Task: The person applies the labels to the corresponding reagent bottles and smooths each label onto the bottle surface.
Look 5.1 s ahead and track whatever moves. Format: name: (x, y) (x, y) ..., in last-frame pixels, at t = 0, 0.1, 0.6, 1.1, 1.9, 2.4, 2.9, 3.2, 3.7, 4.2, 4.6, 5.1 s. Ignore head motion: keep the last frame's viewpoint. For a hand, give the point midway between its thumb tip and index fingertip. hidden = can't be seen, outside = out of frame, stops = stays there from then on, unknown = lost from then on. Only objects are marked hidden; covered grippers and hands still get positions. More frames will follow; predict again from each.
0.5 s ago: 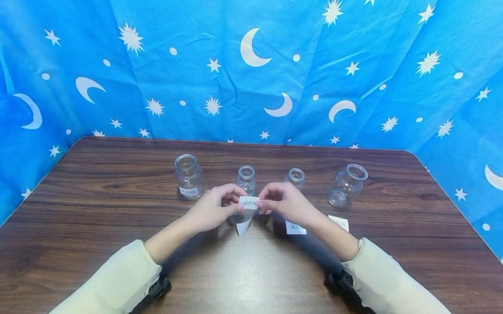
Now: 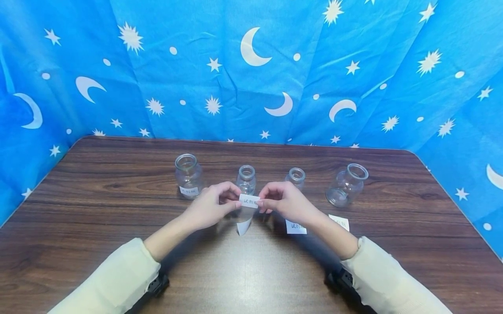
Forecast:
white printed label: (249, 201) (249, 201) (247, 198) (247, 196) (247, 194) stops
left hand: (245, 201) (243, 200) (241, 197) (242, 195) (241, 193) (241, 192) (242, 192) (242, 191) (240, 188) stops
right hand: (262, 203) (262, 204) (260, 200) (260, 198) (259, 196) (259, 194) (258, 193) (258, 191) (259, 188) stops

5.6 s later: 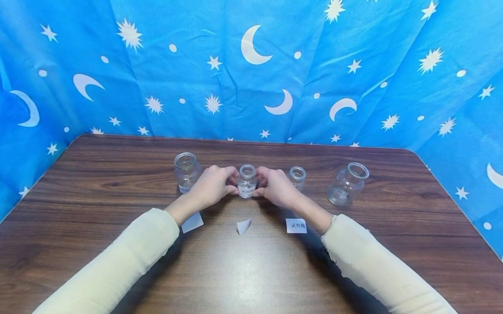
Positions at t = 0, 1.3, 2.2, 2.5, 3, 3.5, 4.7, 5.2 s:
left hand: (243, 184) (242, 183) (241, 185) (236, 186) (258, 204) (290, 220) (293, 225) (293, 226)
right hand: (256, 186) (257, 184) (256, 186) (263, 192) (299, 209) (304, 224) stops

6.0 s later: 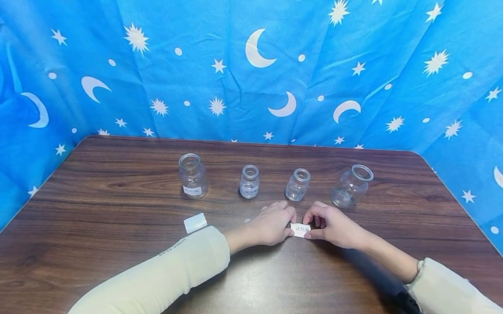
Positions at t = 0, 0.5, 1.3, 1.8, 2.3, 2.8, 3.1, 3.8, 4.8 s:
white printed label: (300, 230) (302, 231) (302, 223) (303, 224) (298, 221) (298, 221) (296, 225) (299, 228) (324, 224)
left hand: (296, 229) (298, 230) (296, 217) (295, 219) (289, 216) (293, 218) (299, 223) (301, 224) (282, 220)
right hand: (308, 230) (309, 230) (316, 224) (317, 224) (318, 221) (311, 222) (306, 224) (306, 224) (340, 226)

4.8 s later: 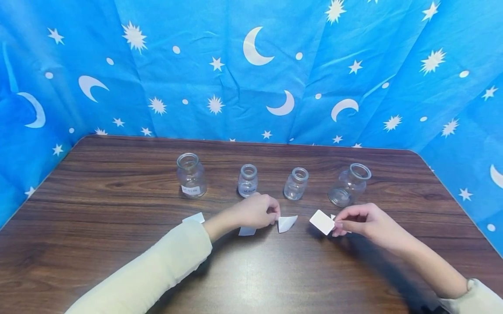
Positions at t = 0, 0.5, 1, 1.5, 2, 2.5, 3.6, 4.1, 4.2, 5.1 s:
white printed label: (322, 222) (316, 216) (303, 210) (299, 207) (297, 208) (297, 207) (298, 199) (297, 196) stops
left hand: (280, 219) (285, 214) (298, 213) (299, 212) (299, 211) (295, 210) (295, 201) (291, 196) (291, 195) (291, 190)
right hand: (338, 224) (331, 220) (317, 215) (307, 211) (304, 210) (307, 209) (310, 202) (310, 199) (309, 199) (309, 195)

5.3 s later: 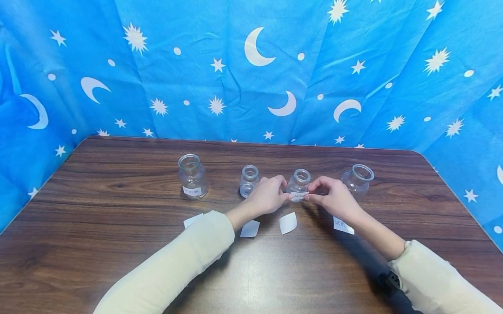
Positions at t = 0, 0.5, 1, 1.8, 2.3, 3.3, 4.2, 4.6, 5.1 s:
left hand: (293, 192) (293, 187) (295, 189) (295, 187) (293, 187) (294, 200) (335, 217) (342, 222) (342, 224)
right hand: (311, 194) (311, 191) (310, 192) (310, 190) (309, 192) (328, 205) (352, 224) stops

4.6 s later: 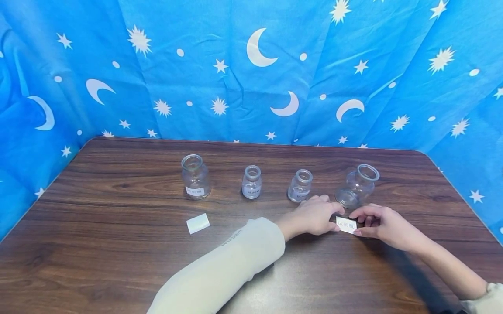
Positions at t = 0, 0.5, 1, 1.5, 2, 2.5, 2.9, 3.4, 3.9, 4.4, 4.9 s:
left hand: (345, 223) (345, 225) (342, 228) (342, 230) (340, 230) (340, 232) (340, 232) (339, 232) (339, 226) (342, 226) (344, 225)
right hand: (356, 225) (355, 226) (353, 227) (353, 228) (352, 229) (353, 233) (354, 232) (357, 232) (359, 227) (364, 226) (366, 226)

